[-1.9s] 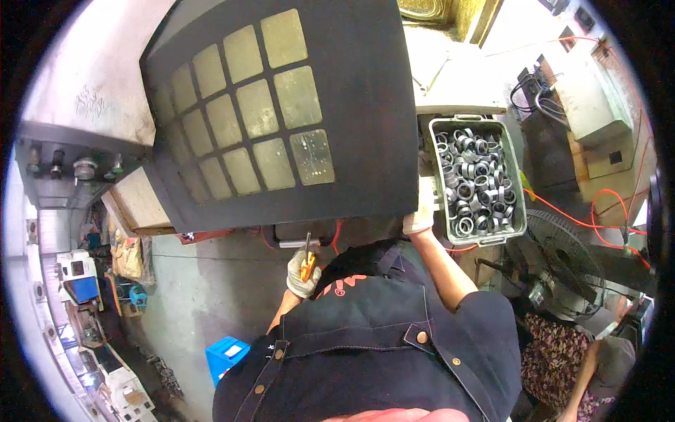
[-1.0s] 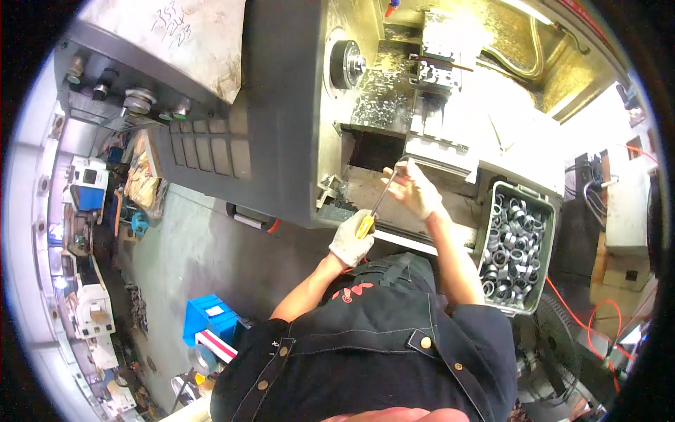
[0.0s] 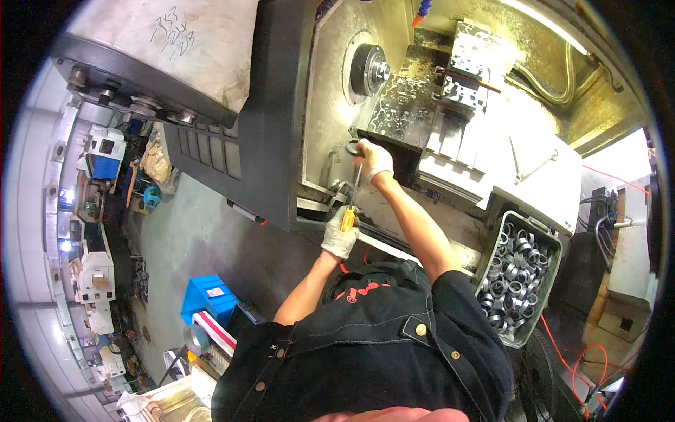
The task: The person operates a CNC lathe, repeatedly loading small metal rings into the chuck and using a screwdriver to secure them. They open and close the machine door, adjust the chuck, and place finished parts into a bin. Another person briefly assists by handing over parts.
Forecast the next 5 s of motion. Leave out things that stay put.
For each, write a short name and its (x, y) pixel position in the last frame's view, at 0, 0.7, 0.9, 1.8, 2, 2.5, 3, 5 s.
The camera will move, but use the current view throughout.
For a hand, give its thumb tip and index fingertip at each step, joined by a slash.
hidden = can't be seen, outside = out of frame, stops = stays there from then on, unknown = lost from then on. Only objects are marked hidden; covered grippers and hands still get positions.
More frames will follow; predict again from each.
orange-handled air blow gun with long metal nozzle: (349, 214) (388, 179) (382, 160) (366, 135) (366, 130) (360, 126) (369, 120) (373, 110)
small metal ring: (355, 147) (414, 149) (408, 158) (395, 63) (393, 61) (396, 63) (399, 86) (396, 83)
small metal ring: (382, 72) (382, 72) (382, 72) (381, 73) (381, 72) (384, 73) (392, 91) (396, 100)
left hand: (355, 228)/(356, 211) (383, 189)/(382, 184) (382, 171)/(378, 165) (367, 147)/(363, 142) (367, 141)/(365, 137) (367, 137)/(364, 139) (370, 131)/(366, 127) (370, 121)/(361, 116)
right hand: (358, 160)/(361, 148) (420, 138)/(418, 141) (419, 150)/(412, 155) (377, 81)/(392, 69) (376, 79)/(388, 67) (378, 80)/(391, 68) (404, 73)/(398, 77) (396, 83)/(394, 80)

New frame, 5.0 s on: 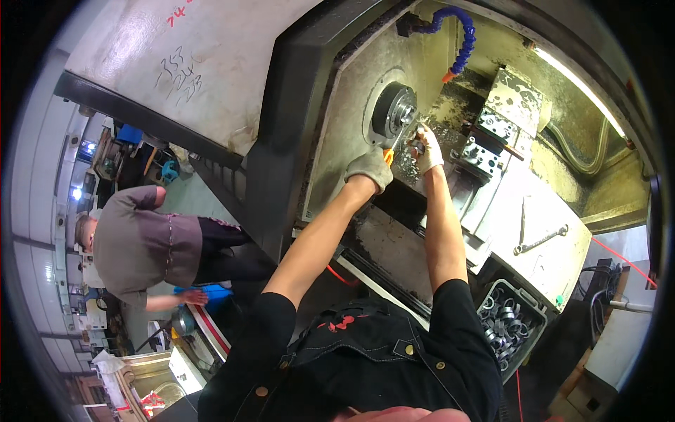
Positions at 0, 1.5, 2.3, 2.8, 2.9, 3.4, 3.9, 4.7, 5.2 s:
orange-handled air blow gun with long metal nozzle: (389, 155) (206, 245) (218, 199) (224, 182) (230, 180) (254, 183) (254, 259) (345, 413) (310, 407)
dark gray sliding lathe door with grid window: (258, 174) (258, 174) (258, 174) (258, 174) (258, 174) (214, 179) (229, 223) (327, 388) (327, 388)
small metal ring: (420, 129) (409, 114) (408, 116) (403, 113) (403, 113) hidden hidden hidden hidden
small metal ring: (416, 146) hidden hidden hidden hidden (318, 274) (339, 289) outside (334, 409)
left hand: (384, 166)/(376, 158) (219, 242)/(214, 226) (227, 195)/(212, 161) (232, 190)/(221, 163) (239, 186)/(229, 162) (253, 190)/(248, 174) (263, 272)/(264, 255) (338, 409)/(347, 417) (302, 401)/(316, 411)
right hand: (420, 128)/(419, 123) (413, 111)/(415, 114) (412, 117)/(418, 115) (401, 151)/(403, 144) (372, 195)/(372, 188) (314, 257)/(314, 252) (338, 277)/(345, 256) outside (337, 411)/(339, 412)

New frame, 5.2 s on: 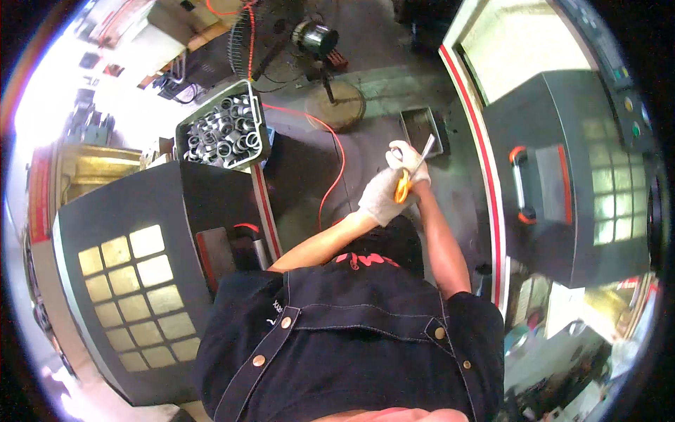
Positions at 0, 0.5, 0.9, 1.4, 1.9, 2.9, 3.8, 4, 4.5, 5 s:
orange-handled air blow gun with long metal nozzle: (405, 184) (431, 227) (457, 275) (478, 270) (496, 256) (485, 205) (553, 174) (555, 175) (572, 174) (563, 193)
gray sliding lathe door with grid window: (596, 185) (596, 185) (596, 185) (596, 185) (596, 185) (580, 132) (601, 135) stops
small metal ring: (397, 156) (450, 211) (482, 249) (508, 286) (532, 282) hidden (587, 177) (591, 178) (575, 176) (581, 176)
small metal ring: hidden hidden hidden hidden hidden hidden (581, 161) (582, 168) (568, 178) (574, 176)
left hand: (411, 197)/(402, 173) (427, 235)/(430, 222) (451, 280)/(458, 270) (474, 277)/(482, 273) (491, 262)/(500, 260) (482, 209)/(496, 214) (550, 187)/(550, 182) (551, 183)/(551, 179) (569, 180)/(568, 172) (561, 200)/(561, 191)
right hand: (391, 153)/(395, 147) (425, 208)/(422, 212) (438, 244)/(435, 241) (506, 284)/(511, 280) (535, 283)/(534, 280) (554, 212)/(545, 210) (589, 166)/(585, 170) (586, 166)/(588, 171) (579, 176)/(575, 174) (584, 176)/(582, 175)

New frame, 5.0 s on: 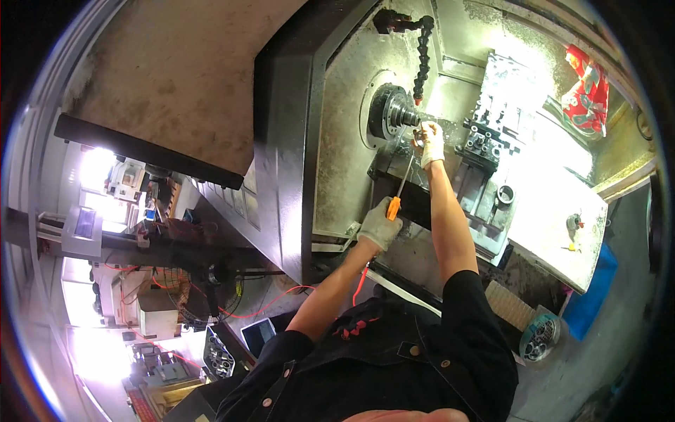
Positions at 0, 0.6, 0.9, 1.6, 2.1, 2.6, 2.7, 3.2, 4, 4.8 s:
orange-handled air blow gun with long metal nozzle: (394, 206) (400, 200) (389, 252) (315, 296) (219, 247) (226, 211) (228, 211) (222, 214) (233, 202) (352, 294)
gray sliding lathe door with grid window: (258, 195) (258, 195) (258, 195) (258, 195) (258, 195) (258, 195) (258, 195) (258, 195) (255, 194) (342, 252)
small metal ring: (424, 127) (421, 118) (417, 117) (410, 119) (411, 117) (407, 115) (411, 117) (412, 117) (363, 172) hidden
small metal ring: (419, 140) (420, 136) hidden hidden hidden hidden hidden (424, 137) (334, 279) (410, 314)
left hand: (397, 218)/(394, 204) (402, 215)/(401, 202) (390, 261)/(392, 247) (335, 303)/(340, 289) (224, 243)/(219, 232) (226, 205)/(227, 191) (227, 206)/(229, 193) (224, 214)/(224, 197) (238, 207)/(231, 192) (361, 296)/(358, 282)
right hand: (424, 123)/(425, 123) (416, 124)/(423, 111) (413, 126)/(423, 107) (413, 133)/(418, 110) (421, 109)/(423, 113) (415, 115)/(420, 109) (415, 116)/(420, 110) (413, 118)/(423, 114) (332, 271)/(330, 253) (414, 310)/(414, 287)

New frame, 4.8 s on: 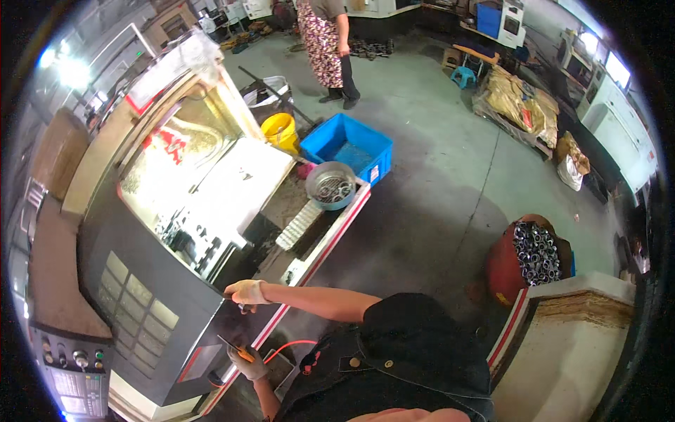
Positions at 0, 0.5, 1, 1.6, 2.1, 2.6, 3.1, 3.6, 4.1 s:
orange-handled air blow gun with long metal nozzle: (243, 353) (251, 337) (243, 346) (236, 336) (237, 341) (255, 344) (264, 343) (268, 357) (272, 366)
gray sliding lathe door with grid window: (142, 306) (159, 275) (161, 265) (163, 262) (163, 262) (161, 259) (152, 247) (160, 250) (159, 257)
small metal ring: (248, 307) (266, 280) (275, 267) (391, 262) (410, 268) (355, 252) (309, 213) (302, 198) (306, 196)
left hand: (248, 348)/(230, 344) (260, 334)/(244, 331) (245, 340)/(233, 339) (251, 312)/(238, 310) (252, 318)/(238, 315) (261, 339)/(245, 338) (265, 336)/(257, 333) (271, 350)/(253, 351) (272, 358)/(256, 361)
right hand: (238, 301)/(226, 299) (257, 271)/(244, 267) (266, 257)/(259, 260) (392, 251)/(385, 252) (409, 260)/(406, 258) (354, 245)/(350, 251) (318, 211)/(307, 208) (313, 199)/(296, 192) (309, 199)/(302, 198)

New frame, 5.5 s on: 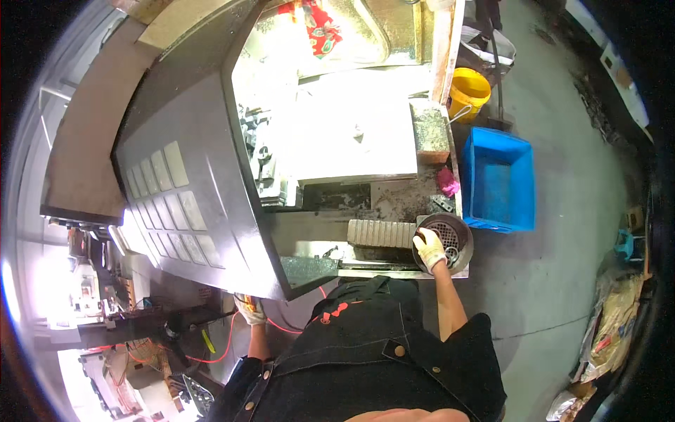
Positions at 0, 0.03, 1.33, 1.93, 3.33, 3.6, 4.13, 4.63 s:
orange-handled air blow gun with long metal nozzle: (249, 302) (249, 301) (247, 299) (235, 296) (214, 284) stops
gray sliding lathe door with grid window: (188, 206) (189, 206) (193, 206) (185, 209) (174, 197) stops
left hand: (255, 295)/(245, 287) (254, 297)/(243, 289) (255, 295)/(246, 286) (242, 290)/(233, 282) (218, 280)/(209, 275) stops
right hand: (416, 237)/(420, 229) (416, 236)/(419, 229) (423, 236)/(424, 225) (395, 235)/(395, 222) (348, 263)/(344, 258) stops

